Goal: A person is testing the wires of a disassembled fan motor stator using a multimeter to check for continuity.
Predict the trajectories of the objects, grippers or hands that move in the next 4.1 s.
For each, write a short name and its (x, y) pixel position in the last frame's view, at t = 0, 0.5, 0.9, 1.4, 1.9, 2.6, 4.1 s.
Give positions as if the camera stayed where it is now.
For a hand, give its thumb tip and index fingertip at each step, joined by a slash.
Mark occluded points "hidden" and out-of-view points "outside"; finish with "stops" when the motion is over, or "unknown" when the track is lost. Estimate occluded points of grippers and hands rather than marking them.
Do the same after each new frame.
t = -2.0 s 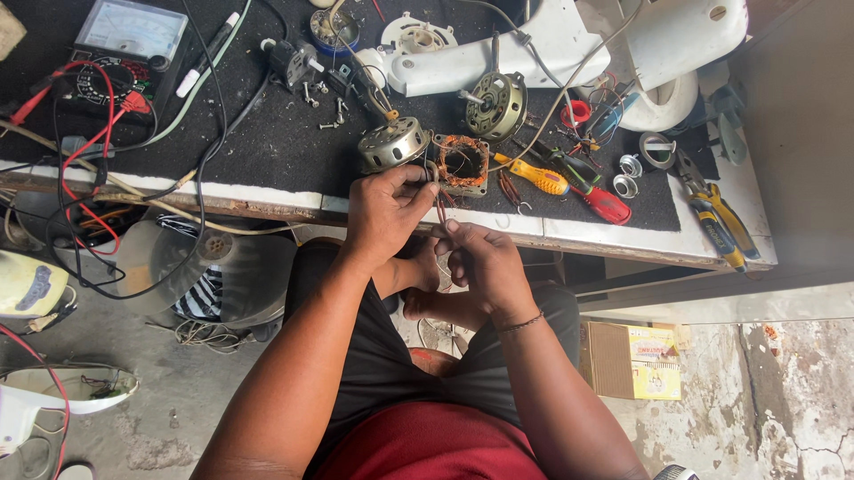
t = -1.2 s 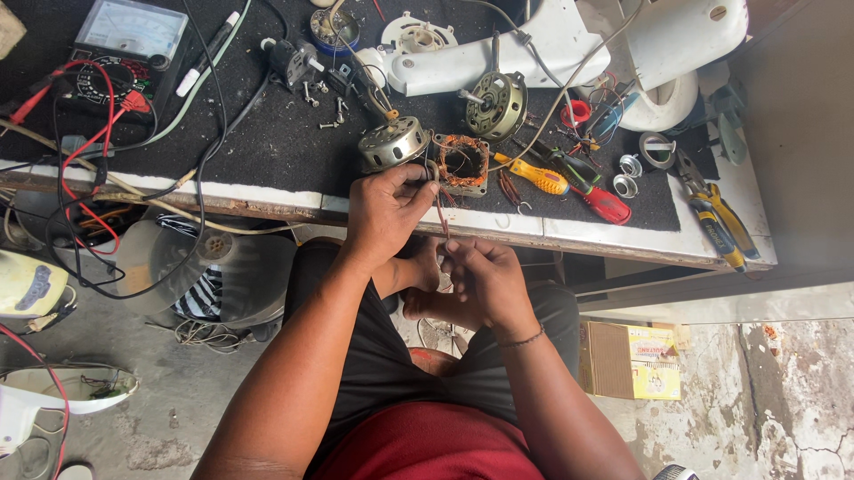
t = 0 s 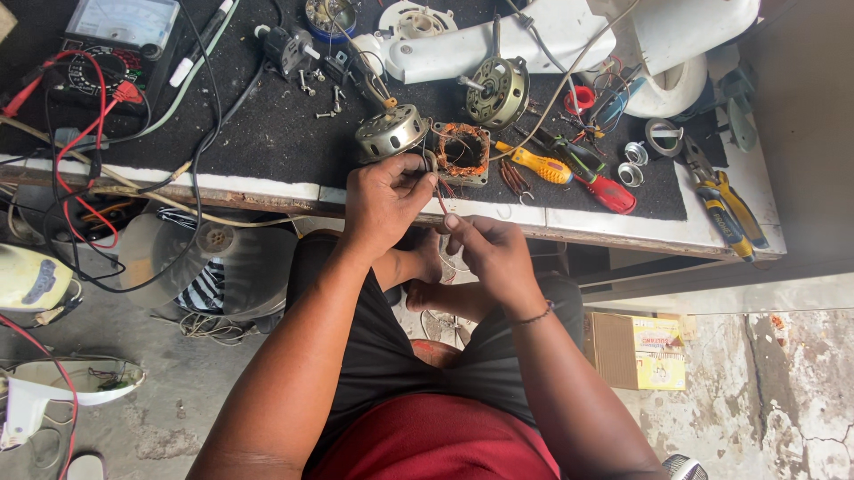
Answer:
right hand: (455, 218)/(451, 246) (456, 247)/(460, 272) (533, 191)/(541, 199) (521, 188)/(536, 188) (534, 199)/(540, 186) (537, 218)/(547, 206) (470, 195)/(463, 207)

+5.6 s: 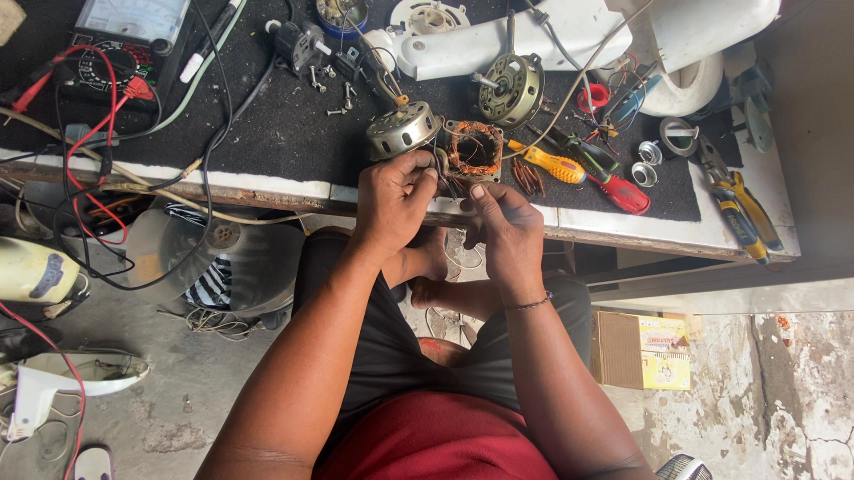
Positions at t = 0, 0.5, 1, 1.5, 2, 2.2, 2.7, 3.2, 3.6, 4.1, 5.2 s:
right hand: (476, 187)/(471, 193) (477, 188)/(472, 192) (475, 189)/(471, 192) (477, 188)/(473, 191) (478, 203)/(480, 195) (494, 197)/(498, 192) (461, 201)/(466, 182) (450, 200)/(459, 189) (456, 196)/(459, 187) (448, 199)/(448, 189) (472, 193)/(463, 204)

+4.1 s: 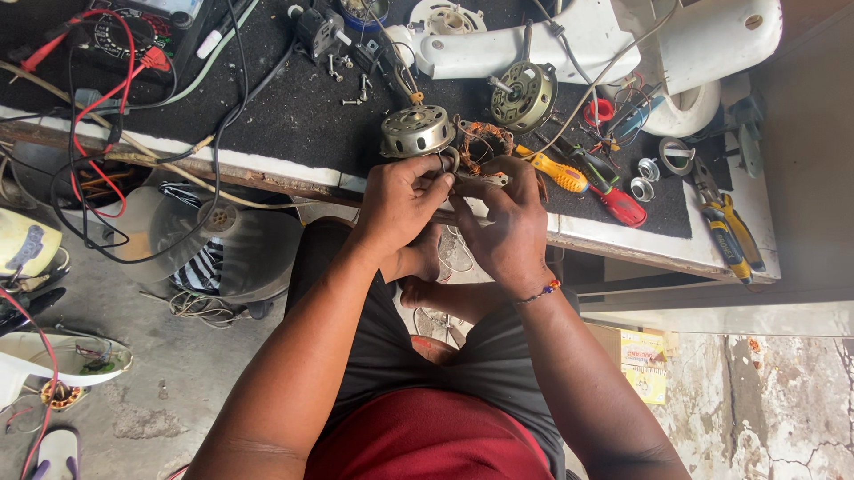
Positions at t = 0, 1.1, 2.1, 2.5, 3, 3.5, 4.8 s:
right hand: (459, 196)/(460, 186) (482, 192)/(470, 203) (502, 149)/(502, 147) (495, 146)/(495, 147) (520, 160)/(516, 166) (494, 132)/(498, 125) (632, 249)/(645, 242)

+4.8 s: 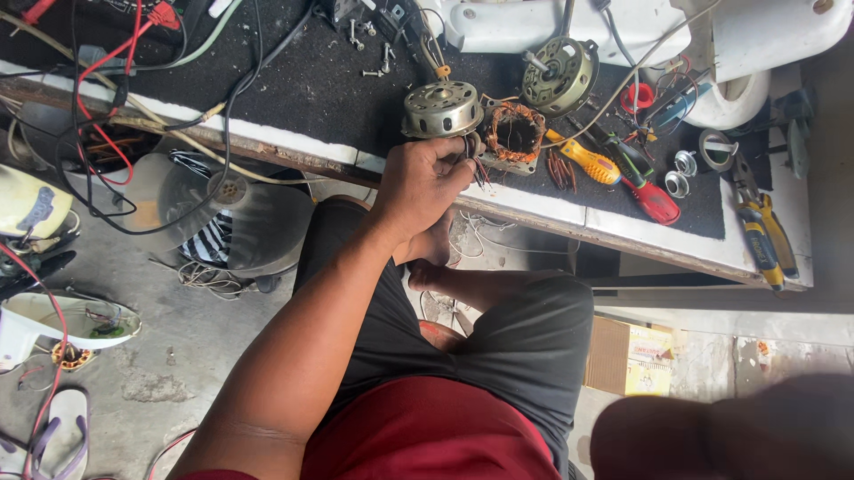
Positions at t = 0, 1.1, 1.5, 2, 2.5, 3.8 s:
left hand: (473, 162)/(478, 151) (464, 171)/(461, 146) (459, 175)/(460, 156) (460, 179)/(461, 165) (466, 185)/(464, 174) (475, 185)/(477, 168)
right hand: (673, 253)/(689, 247) (507, 167)/(510, 159) (507, 167)/(511, 160) (509, 170)/(512, 161) (507, 171)/(510, 160) (506, 185)/(512, 176)

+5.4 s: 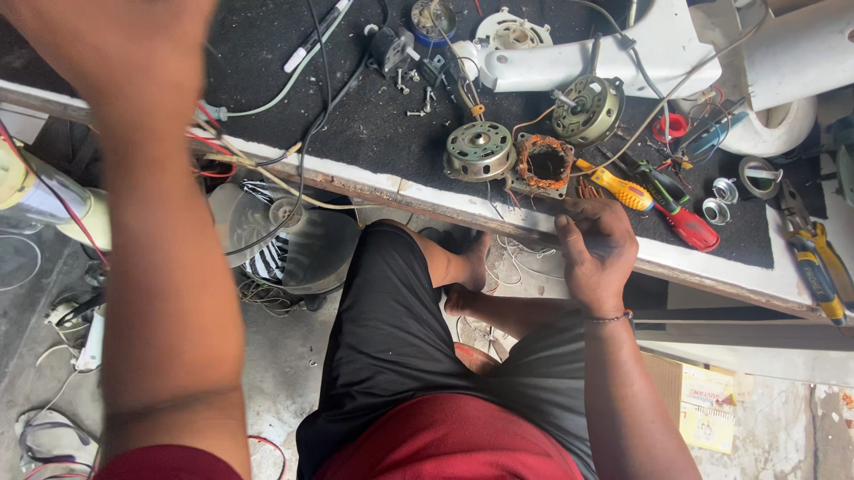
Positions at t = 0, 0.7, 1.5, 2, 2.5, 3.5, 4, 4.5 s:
black analog multimeter: hidden hidden (461, 193) (485, 207) (430, 133) (367, 89) (375, 97) (368, 97)
red test probe: hidden hidden hidden (437, 297) (447, 314) (466, 344) (459, 330) (469, 298)
black test probe: hidden hidden hidden hidden (434, 292) (511, 308) (506, 303) (510, 298)
left hand: outside (253, 215)/outside (502, 249)/(419, 161) (460, 225)/(455, 183) (404, 196)/(361, 144) (344, 104)/(335, 88) (351, 107)/(327, 79) (339, 105)/(315, 65)
right hand: (558, 215)/(567, 208) (558, 214)/(570, 208) (457, 299)/(471, 216) (502, 302)/(489, 235) (457, 293)/(454, 243) (520, 309)/(499, 308) (517, 305)/(495, 299) (523, 303)/(499, 293)

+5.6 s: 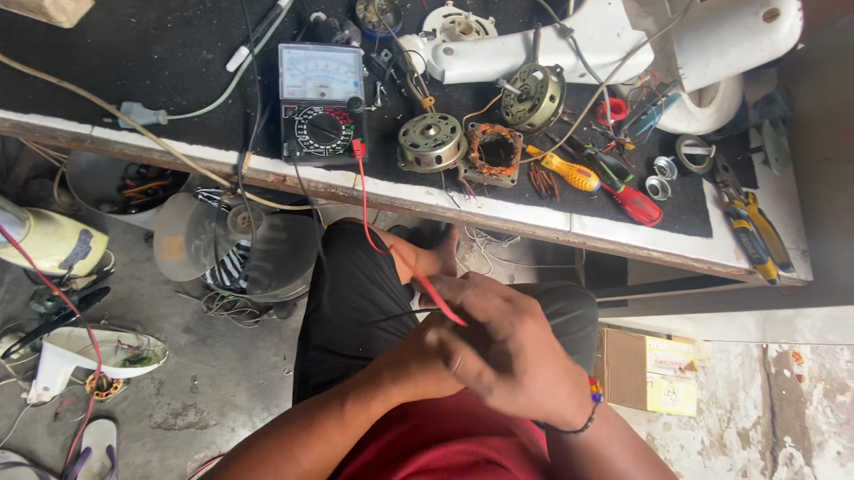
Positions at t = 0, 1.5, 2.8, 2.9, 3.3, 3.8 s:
red test probe: (440, 301) (460, 353) (399, 242) (403, 239) (417, 229) (443, 229)
black test probe: hidden hidden (557, 225) (527, 221) (479, 218) (491, 214)
left hand: (506, 351)/(499, 341) (468, 371)/(475, 305) (395, 263)/(410, 242) (402, 256)/(419, 243) (415, 236)/(427, 223) (449, 217)/(459, 206)
right hand: (436, 333)/(425, 297) (470, 363)/(460, 353) (575, 218)/(549, 213) (513, 219)/(509, 227) (460, 218)/(463, 207) (472, 212)/(476, 208)

